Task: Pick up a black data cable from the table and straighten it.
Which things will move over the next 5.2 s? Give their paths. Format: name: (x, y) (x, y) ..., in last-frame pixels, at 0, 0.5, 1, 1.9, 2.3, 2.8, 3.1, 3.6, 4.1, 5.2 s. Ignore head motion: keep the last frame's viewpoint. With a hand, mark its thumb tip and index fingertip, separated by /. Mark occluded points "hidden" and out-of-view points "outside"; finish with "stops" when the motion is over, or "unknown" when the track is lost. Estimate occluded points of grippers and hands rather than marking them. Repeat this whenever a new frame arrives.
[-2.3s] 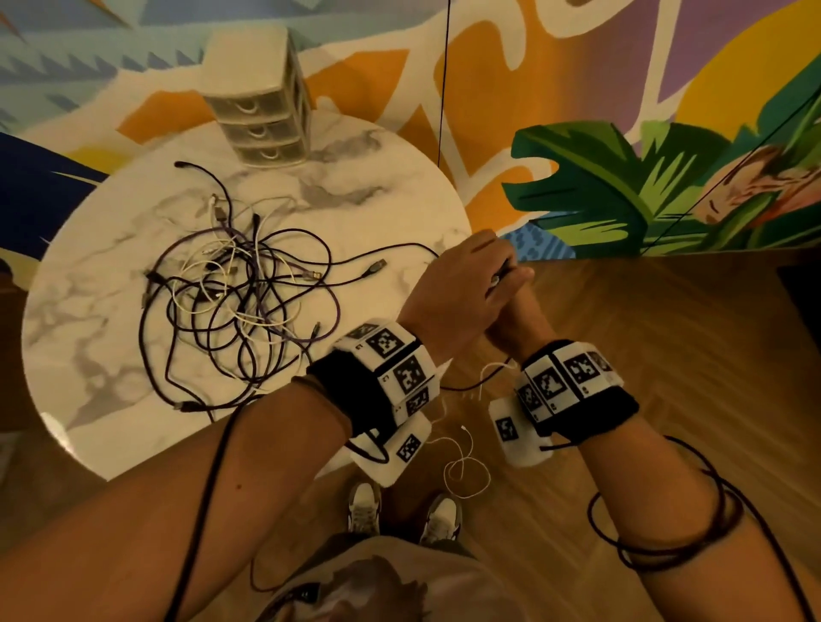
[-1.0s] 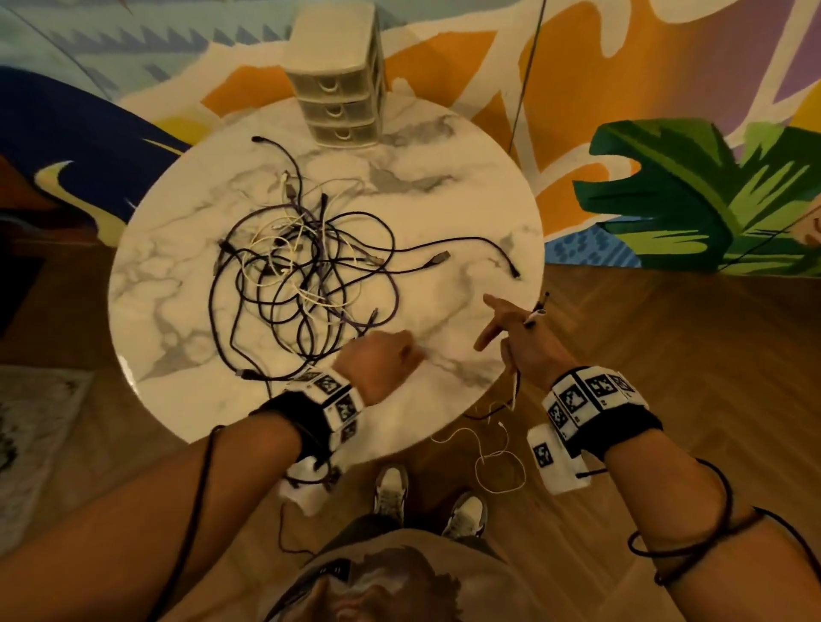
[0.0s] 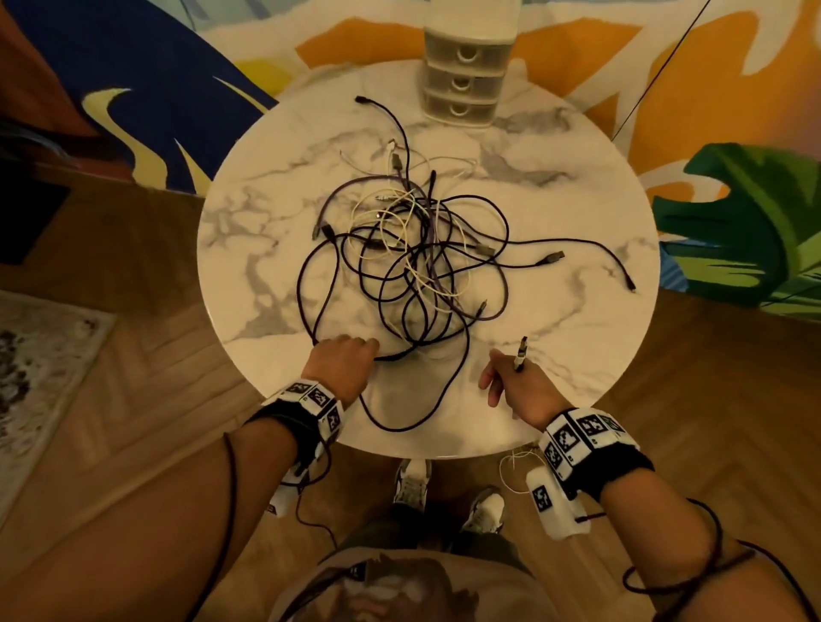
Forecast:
bundle of black and white cables: (520, 360) (490, 368) (501, 368) (549, 322) (610, 288) (695, 265) (553, 298) (593, 292) (592, 278) outside
black data cable: (430, 336) (419, 339) (422, 360) (506, 280) (509, 347) (516, 283) (491, 281) (510, 277) (497, 304) (614, 340)
left hand: (364, 356)/(369, 346) (414, 398)/(421, 381) (415, 400)/(405, 383) (532, 298)/(544, 295) (491, 354)/(484, 365) (420, 281)/(414, 286) (517, 299)/(502, 304) (498, 300)/(485, 306) (461, 318)/(458, 322) (498, 381)/(476, 375)
right hand: (494, 347)/(481, 389) (466, 357)/(449, 387) (474, 355)/(461, 389) (505, 302)/(498, 325) (578, 252)/(571, 319) (677, 214)/(632, 282) (519, 280)/(512, 343) (573, 256)/(521, 267) (547, 262)/(540, 292) (786, 287)/(774, 304)

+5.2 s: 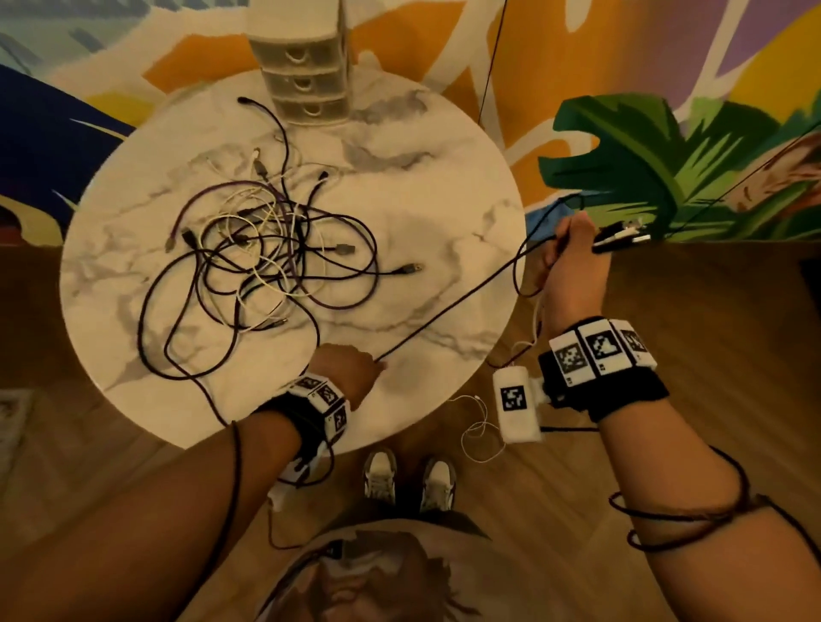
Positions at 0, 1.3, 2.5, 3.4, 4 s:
bundle of black and white cables: (600, 241) (728, 297) (610, 305) (623, 231) (637, 228)
black data cable: (455, 303) (585, 355) (582, 232) hidden hidden
left hand: (382, 364)/(367, 364) (525, 377)/(508, 366) (621, 303)/(582, 313) (647, 233)/(633, 243) (632, 249)/(606, 272)
right hand: (573, 223)/(557, 240) (713, 257)/(648, 271) (589, 317)/(583, 324) (584, 304)/(594, 322) (598, 314)/(594, 294)

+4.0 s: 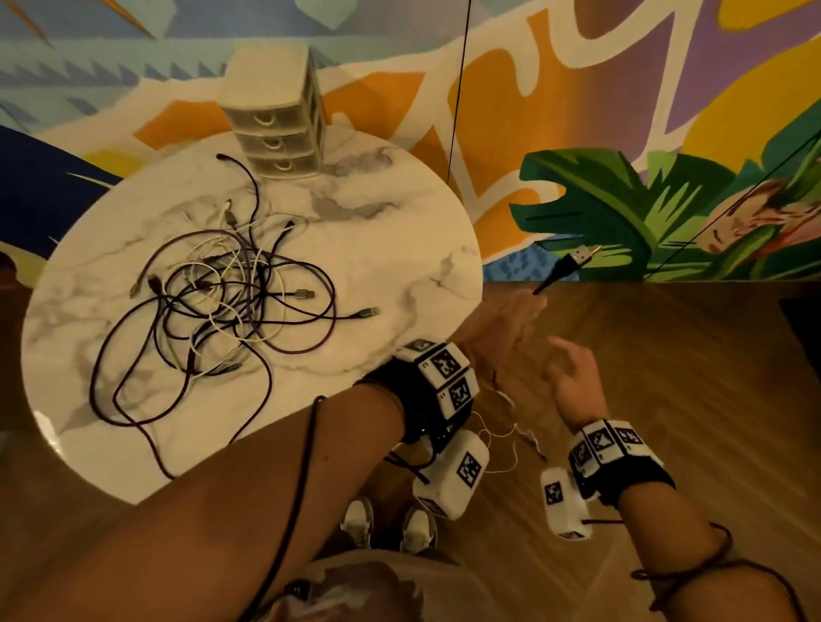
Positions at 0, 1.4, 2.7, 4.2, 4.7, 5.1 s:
bundle of black and white cables: (549, 280) (447, 331) (390, 313) (456, 295) (478, 340) (515, 336)
black data cable: (327, 318) (338, 314) (310, 303) (361, 342) (360, 337) (403, 368)
left hand: (547, 299)/(523, 322) (348, 321)/(351, 310) (371, 297)/(383, 293) (327, 373)/(308, 392) (314, 332)/(296, 358) (365, 399)/(343, 441)
right hand: (542, 360)/(540, 339) (418, 329)/(397, 328) (370, 315)/(360, 338) (429, 270)/(394, 310) (454, 315)/(417, 345) (490, 306)/(456, 340)

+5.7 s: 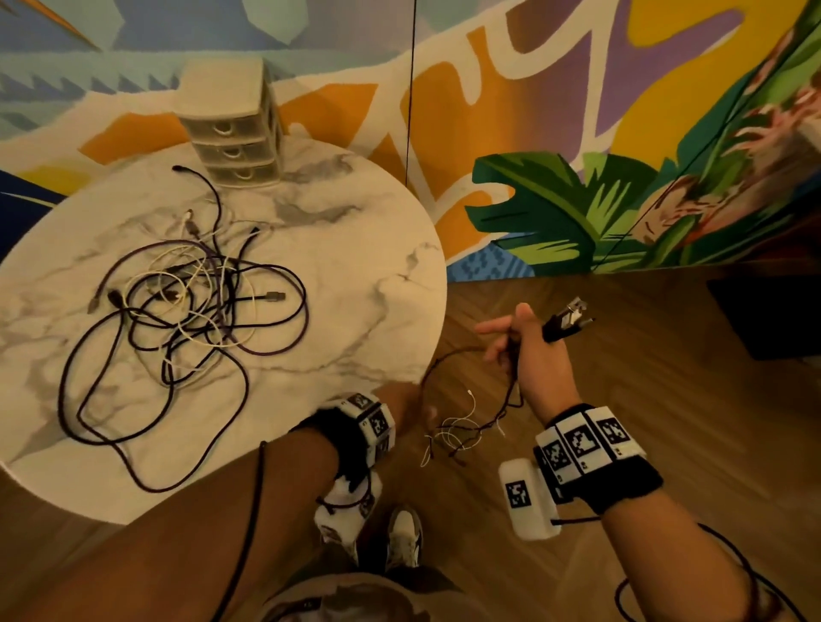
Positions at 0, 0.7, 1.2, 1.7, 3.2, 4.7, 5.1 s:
bundle of black and white cables: (552, 331) (511, 266) (518, 317) (510, 244) (516, 227) (464, 348) (449, 310)
left hand: (434, 407)/(425, 408) (523, 262)/(492, 290) (527, 306)/(503, 314) (521, 242)/(509, 257) (538, 224)/(505, 256) (498, 289)/(500, 285) (428, 287)/(427, 253)
right hand: (527, 302)/(480, 331) (472, 378)/(490, 390) (507, 354)/(518, 368) (498, 368)/(510, 387) (475, 386)/(480, 389) (449, 321)/(438, 303) (423, 305)/(397, 313)

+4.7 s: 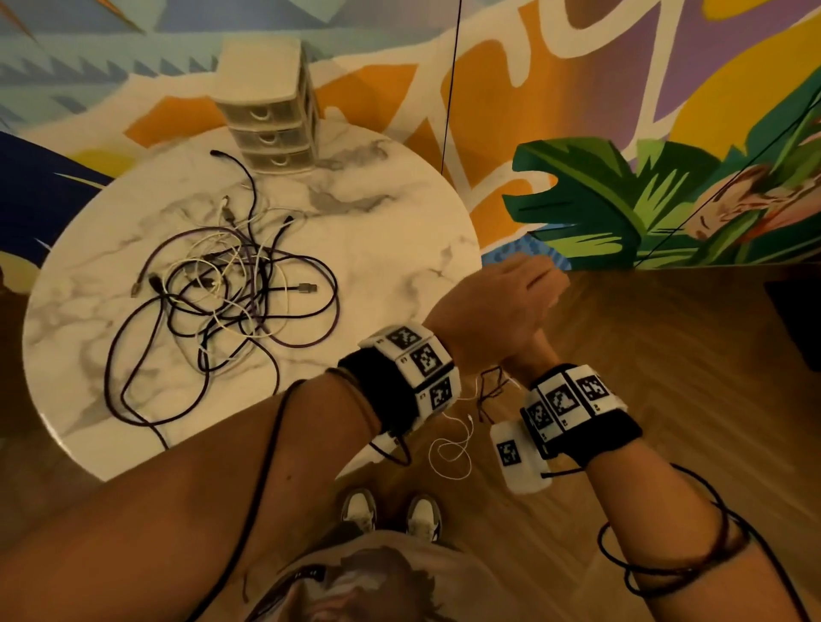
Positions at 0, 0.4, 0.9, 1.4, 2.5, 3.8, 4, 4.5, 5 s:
bundle of black and white cables: (500, 359) (486, 317) (418, 347) (400, 318) (444, 280) (410, 317) (409, 307) (382, 301) (406, 287)
black data cable: (148, 423) (148, 423) (233, 436) (279, 403) (291, 311) (313, 318) (309, 311) (303, 317) (305, 301)
left hand: (543, 301)/(545, 296) (467, 295)/(467, 258) (271, 425)/(267, 420) (289, 410)/(284, 413) (267, 328)/(268, 339) (331, 305)/(331, 304) (357, 289)/(367, 281) (363, 295)/(381, 271) (396, 279)/(398, 264)
right hand: (485, 327)/(474, 307) (459, 309)/(431, 317) (386, 346)/(364, 376) (371, 316)/(360, 345) (427, 265)/(421, 274) (384, 310)/(382, 355) (363, 307)/(331, 338) (345, 313)/(335, 343) (379, 301)/(371, 304)

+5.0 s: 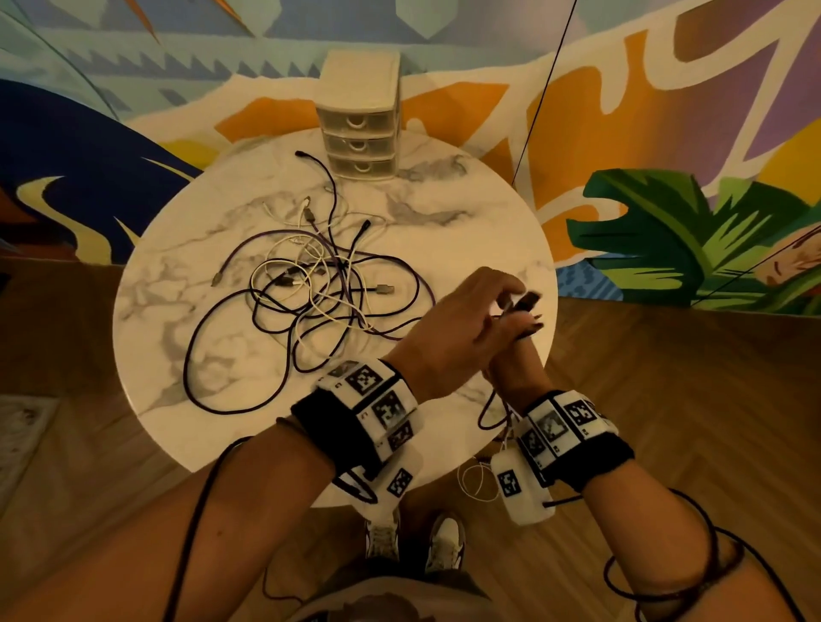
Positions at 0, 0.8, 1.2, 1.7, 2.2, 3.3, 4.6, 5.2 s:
bundle of black and white cables: (520, 314) (583, 339) (508, 289) (556, 287) (518, 298) (762, 420) (705, 373) (695, 292)
black data cable: (494, 333) (481, 322) (439, 325) (439, 258) (415, 313) (695, 455) hidden hidden
left hand: (524, 308)/(521, 292) (430, 312)/(423, 316) (427, 343)/(421, 345) (384, 294)/(372, 309) (364, 309)/(361, 314) (711, 476)/(719, 433) (735, 383)/(673, 380) (757, 296)/(730, 292)
right hand: (477, 322)/(474, 326) (548, 319)/(516, 357) (474, 280)/(446, 301) (530, 259)/(483, 271) (488, 279)/(449, 301) (732, 382)/(670, 388) (670, 379)/(652, 382) (612, 419)/(627, 441)

